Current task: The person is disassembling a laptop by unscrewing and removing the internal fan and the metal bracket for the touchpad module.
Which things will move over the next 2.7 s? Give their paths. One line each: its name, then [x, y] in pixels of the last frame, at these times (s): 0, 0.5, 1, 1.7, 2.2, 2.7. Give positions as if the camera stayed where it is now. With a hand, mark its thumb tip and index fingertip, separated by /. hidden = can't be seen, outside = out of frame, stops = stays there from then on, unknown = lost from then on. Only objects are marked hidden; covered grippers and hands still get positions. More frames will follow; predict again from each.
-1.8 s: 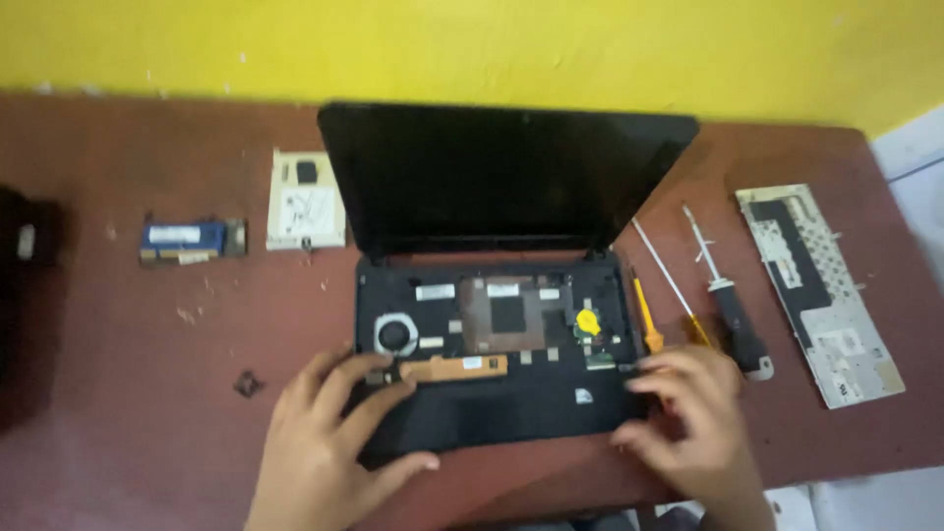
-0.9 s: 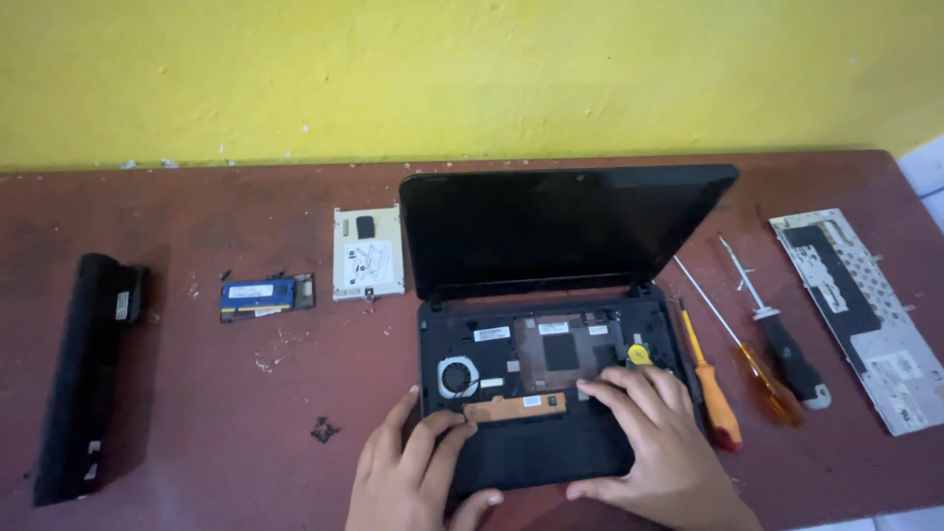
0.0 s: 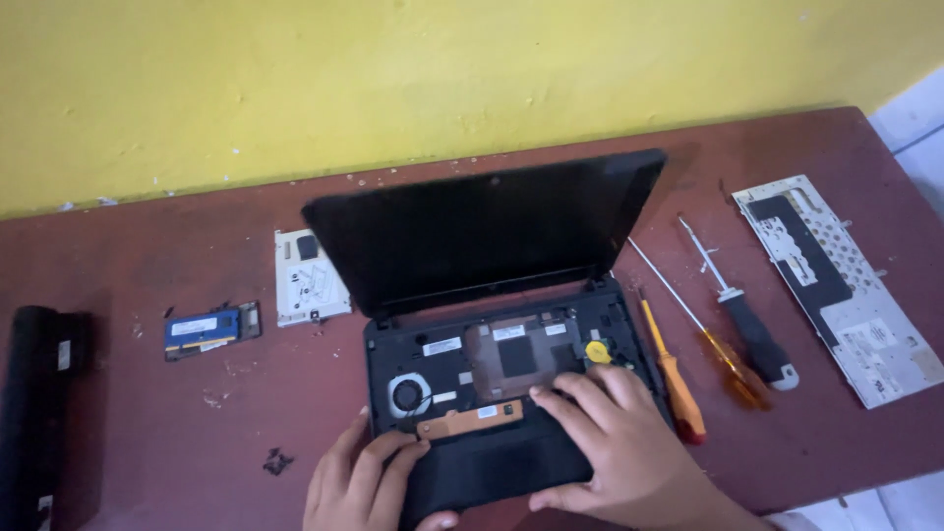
black laptop palm rest cover with touchpad: [504, 406] [503, 404] [695, 375] [879, 305] [607, 360] [545, 380]
left hand: [457, 498]/[422, 441] [471, 514]/[419, 436] [460, 498]/[391, 411] [421, 469]/[401, 393] outside/[390, 408] [291, 487]/[287, 435]
right hand: [527, 504]/[534, 392] [530, 510]/[539, 388] [692, 501]/[751, 387] outside/[931, 310] [634, 429]/[629, 377] [614, 441]/[549, 449]

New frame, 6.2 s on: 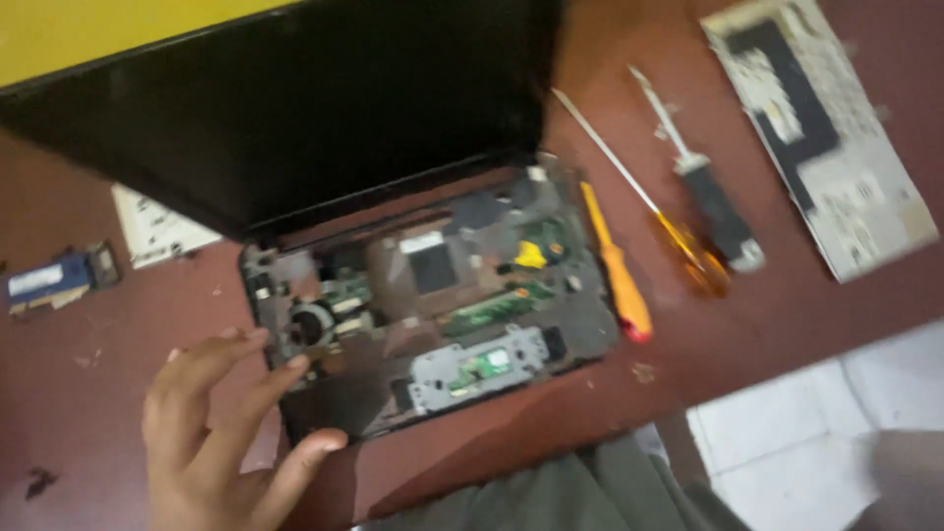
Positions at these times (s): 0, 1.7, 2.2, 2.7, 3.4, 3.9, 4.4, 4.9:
orange screwdriver with red end and yellow shaft: [615, 268] [682, 365] [609, 361] [558, 369] [553, 367] [415, 351] [470, 349] [488, 349]
left hand: [339, 433]/[297, 365] [387, 438]/[344, 339] [385, 443]/[343, 342] stops
right hand: [902, 424]/[895, 364] [756, 326]/[795, 351] [709, 357]/[659, 350] [662, 384]/[620, 354] [707, 366]/[664, 323] [587, 384]/[597, 321] [606, 373]/[602, 325] [644, 360]/[614, 319]

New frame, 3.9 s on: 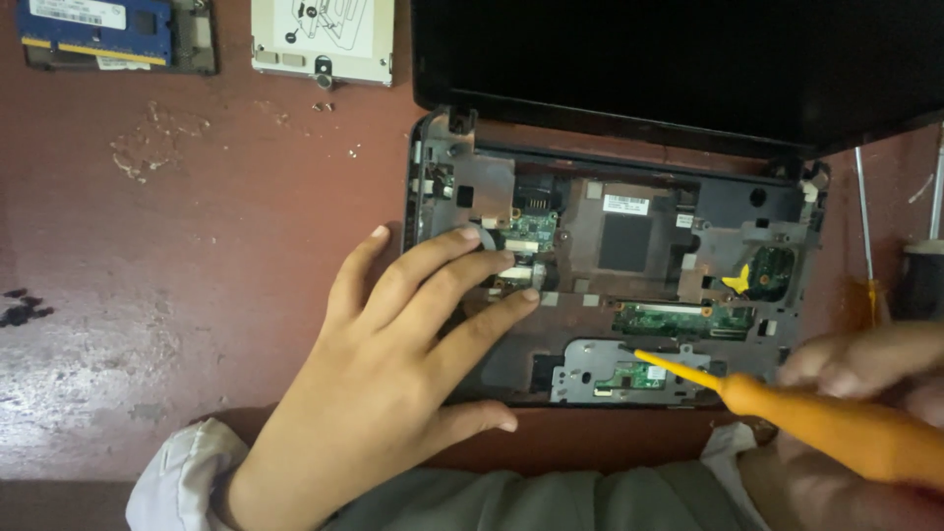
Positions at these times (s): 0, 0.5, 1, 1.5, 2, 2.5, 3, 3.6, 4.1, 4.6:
orange screwdriver with red end and yellow shaft: [782, 409] [777, 406] [771, 404] [778, 408] [774, 405] [771, 399] [771, 395] [772, 390] [776, 397] [781, 391]
left hand: [512, 423]/[526, 296] [510, 422]/[525, 298] [508, 423]/[522, 297] [507, 423]/[523, 297] [509, 422]/[522, 298] [506, 425]/[521, 299] [507, 423]/[520, 297] [505, 423]/[519, 299] [506, 423]/[518, 298] [545, 448]/[536, 328]
right hand: [896, 500]/[850, 403] [821, 455]/[809, 393] [865, 458]/[818, 389] [863, 478]/[868, 409] [867, 499]/[850, 392] [884, 501]/[882, 382] [906, 520]/[878, 389] [918, 510]/[877, 358] [880, 473]/[839, 383] [896, 459]/[890, 375]

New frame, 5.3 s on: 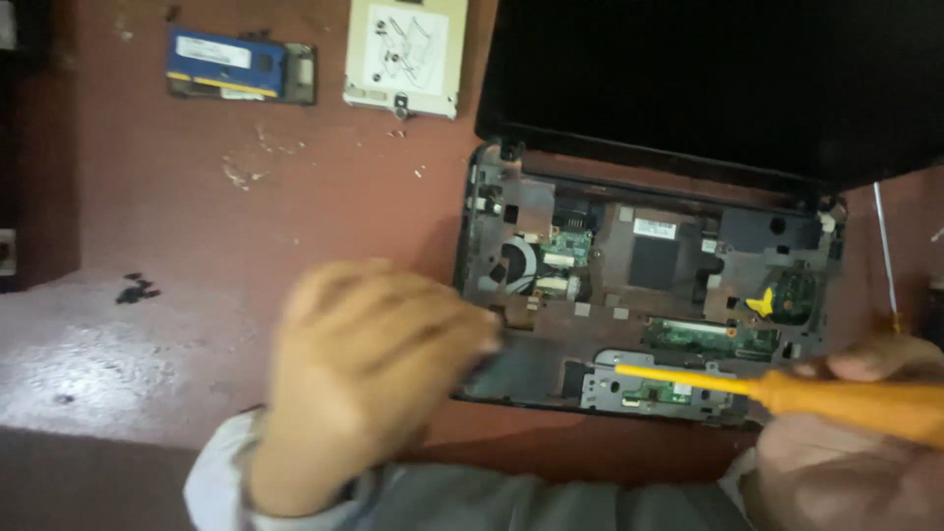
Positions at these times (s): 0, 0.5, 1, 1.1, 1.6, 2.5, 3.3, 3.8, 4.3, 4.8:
orange screwdriver with red end and yellow shaft: [789, 394] [809, 381] [859, 395] [868, 404] [871, 407] [855, 432] [865, 419] [864, 414] stops
left hand: [486, 335]/[488, 333] [343, 301]/[348, 290] [577, 454]/[579, 364] [595, 437]/[595, 365] [578, 415]/[584, 353] stops
right hand: outside/[877, 381] outside/[914, 370] [919, 397]/[902, 381] outside/[942, 383] outside/[935, 396] [910, 399]/[910, 433] outside outside outside/[928, 407] outside/[940, 409]

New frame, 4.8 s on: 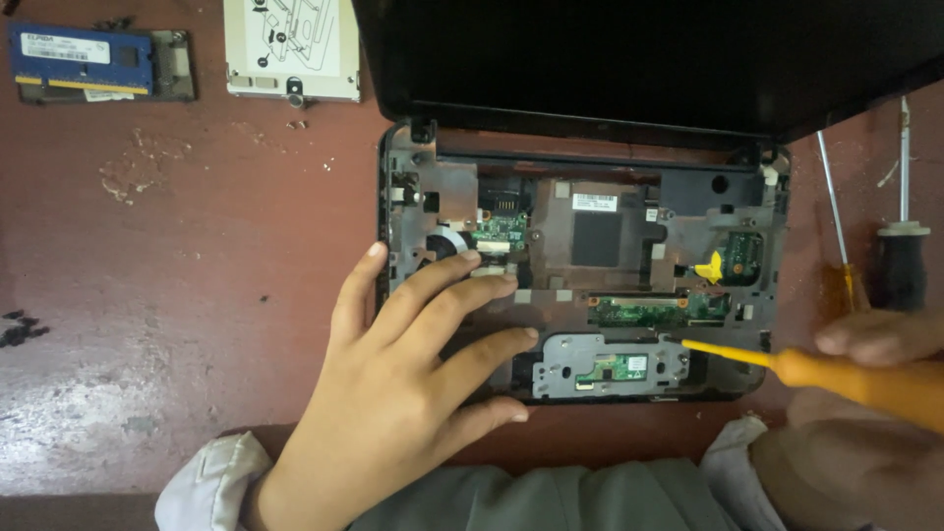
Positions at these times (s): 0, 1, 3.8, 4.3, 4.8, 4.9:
orange screwdriver with red end and yellow shaft: [811, 372] [814, 369] [819, 333] [812, 330] [751, 389] [746, 404]
left hand: [527, 404]/[522, 338] [527, 405]/[523, 339] [316, 317]/[327, 312] [255, 297]/[249, 289] [509, 419]/[480, 324] [519, 406]/[495, 327]
right hand: outside/[889, 360] outside/[915, 361] [872, 356]/[885, 365] [880, 345]/[893, 349] [824, 435]/[826, 359] [862, 482]/[802, 381]

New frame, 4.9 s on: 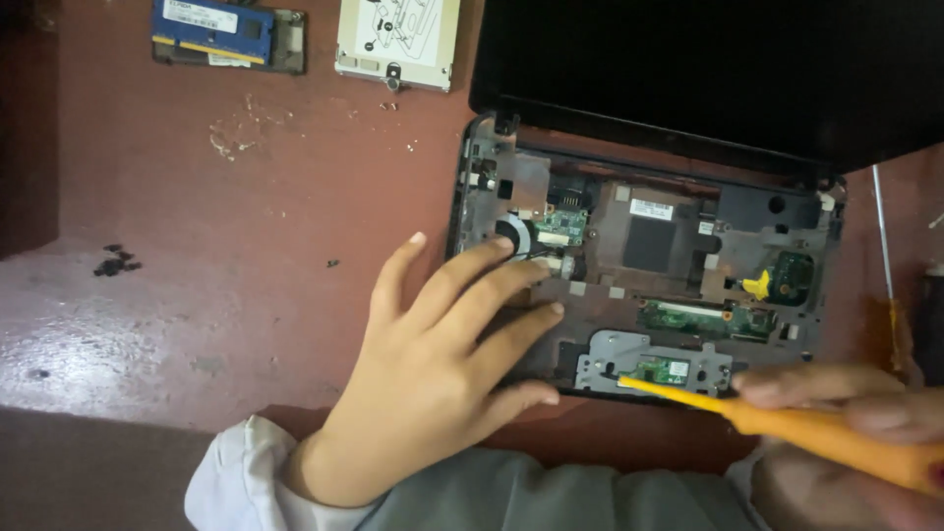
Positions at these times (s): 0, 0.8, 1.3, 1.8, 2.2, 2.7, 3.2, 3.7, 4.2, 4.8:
orange screwdriver with red end and yellow shaft: [782, 422] [764, 429] [722, 418] [710, 425] [704, 432] [727, 411] [738, 418] [747, 421] [748, 405] [744, 389]
right hand: [899, 505]/[840, 405] [845, 487]/[813, 421] [740, 485]/[764, 387] [774, 497]/[737, 405] [727, 513]/[726, 437] [812, 466]/[794, 399] [816, 463]/[803, 407] [839, 517]/[839, 396] [804, 478]/[857, 377] [842, 428]/[814, 354]

